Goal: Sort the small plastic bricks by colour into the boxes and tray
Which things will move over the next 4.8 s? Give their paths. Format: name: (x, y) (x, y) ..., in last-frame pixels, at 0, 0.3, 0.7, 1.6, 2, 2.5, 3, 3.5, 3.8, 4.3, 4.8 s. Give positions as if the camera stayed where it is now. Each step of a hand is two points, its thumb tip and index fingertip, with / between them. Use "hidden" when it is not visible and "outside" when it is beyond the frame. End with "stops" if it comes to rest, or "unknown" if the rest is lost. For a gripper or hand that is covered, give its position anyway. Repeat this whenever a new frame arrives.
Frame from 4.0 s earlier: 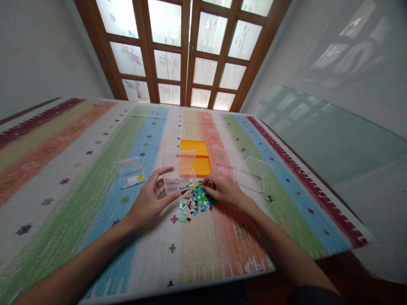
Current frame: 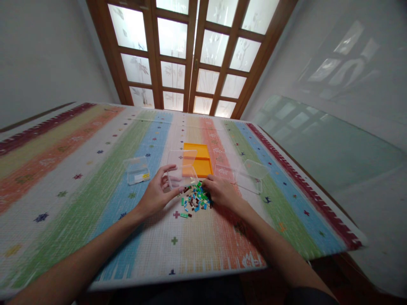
clear plastic box with hinged lid: (182, 171) (183, 172) (184, 175) (181, 173) (182, 175) (184, 176) (183, 174) (178, 169) (176, 169) stops
left hand: (184, 187)/(177, 168) (184, 189)/(178, 169) (185, 192)/(180, 169) (182, 189)/(175, 164) (182, 191)/(177, 166) (183, 192)/(178, 168) (183, 191)/(177, 167) (179, 185)/(172, 163) (178, 183)/(171, 163) stops
right hand: (206, 188)/(203, 189) (208, 179)/(205, 181) (190, 179)/(187, 182) (194, 173)/(192, 176) (191, 180)/(188, 184) (186, 182)/(184, 184) (184, 181)/(186, 182) (207, 188)/(206, 191) (202, 188)/(195, 190) (201, 188)/(194, 188) (197, 188)/(194, 191)

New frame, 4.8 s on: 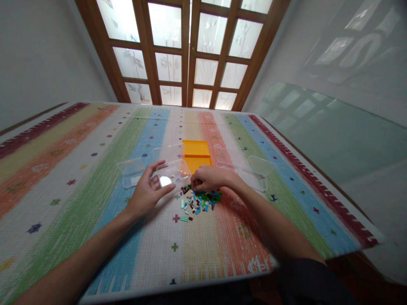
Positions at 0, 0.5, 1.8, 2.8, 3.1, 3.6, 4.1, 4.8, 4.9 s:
clear plastic box with hinged lid: (171, 169) (181, 177) (183, 179) (181, 177) (181, 176) (181, 176) (179, 175) (168, 166) (167, 165)
left hand: (175, 186)/(165, 163) (181, 193)/(175, 170) (183, 196)/(177, 172) (181, 193)/(175, 170) (181, 193)/(174, 170) (181, 194)/(175, 169) (180, 191)/(173, 168) (174, 183)/(161, 163) (174, 183)/(161, 164)
right hand: (198, 188)/(194, 192) (189, 182)/(187, 184) (185, 187)/(183, 188) (185, 184)/(183, 187) (188, 183)/(185, 186) (184, 183)/(180, 186) (185, 180)/(188, 182) (191, 193)/(191, 190) (192, 191)/(191, 189)

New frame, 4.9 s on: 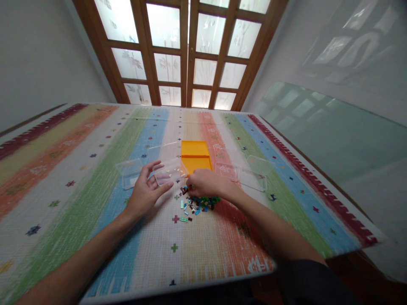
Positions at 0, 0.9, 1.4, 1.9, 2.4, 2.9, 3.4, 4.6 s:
clear plastic box with hinged lid: (166, 165) (177, 174) (181, 177) (180, 175) (177, 173) (178, 174) (178, 173) (191, 185)
left hand: (172, 184)/(160, 164) (179, 191)/(171, 168) (180, 194)/(174, 171) (179, 192)/(172, 170) (178, 191)/(171, 169) (178, 191)/(170, 169) (178, 192)/(170, 169) (188, 205)/(182, 178)
right hand: (191, 191)/(190, 190) (182, 182)/(186, 180) (185, 183)/(183, 184) (188, 177)/(187, 180) (211, 192)/(208, 195) (210, 197)/(207, 198) (207, 196)/(207, 196) (198, 185)/(197, 184)

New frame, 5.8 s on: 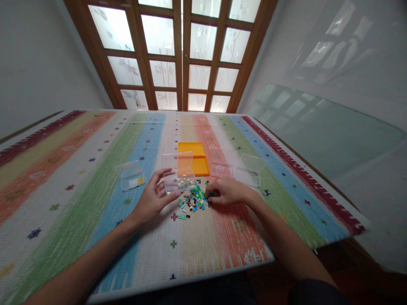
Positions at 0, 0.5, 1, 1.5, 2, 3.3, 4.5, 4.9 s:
clear plastic box with hinged lid: (179, 176) (179, 176) (179, 176) (179, 176) (179, 176) (180, 177) (187, 183) (183, 181)
left hand: (180, 193)/(172, 172) (179, 192)/(172, 172) (179, 192)/(171, 172) (179, 192)/(171, 172) (180, 192)/(172, 173) (181, 193)/(174, 174) (187, 201)/(180, 179) (183, 197)/(175, 176)
right hand: (212, 200)/(206, 202) (214, 200)/(209, 204) (208, 200)/(208, 201) (207, 200)/(208, 201) (207, 200)/(209, 201) (204, 193)/(204, 194) (206, 185)/(204, 187) (210, 211)/(210, 210)

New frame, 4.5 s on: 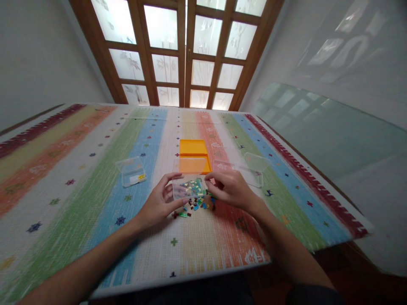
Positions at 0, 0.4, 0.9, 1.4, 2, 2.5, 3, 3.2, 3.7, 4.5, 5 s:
left hand: (188, 200)/(182, 177) (185, 195)/(177, 173) (186, 196)/(178, 174) (189, 202)/(184, 178) (191, 207)/(188, 183) (190, 202)/(184, 178) (186, 195)/(178, 174) stops
right hand: (208, 184)/(206, 185) (211, 210)/(210, 209) (205, 202)/(205, 206) (203, 191)/(201, 193) (201, 196)/(201, 200) (209, 189)/(214, 196) (208, 202)/(205, 204) (208, 202)/(205, 204) (209, 204)/(208, 206) (207, 202)/(204, 202) (207, 202)/(207, 204)

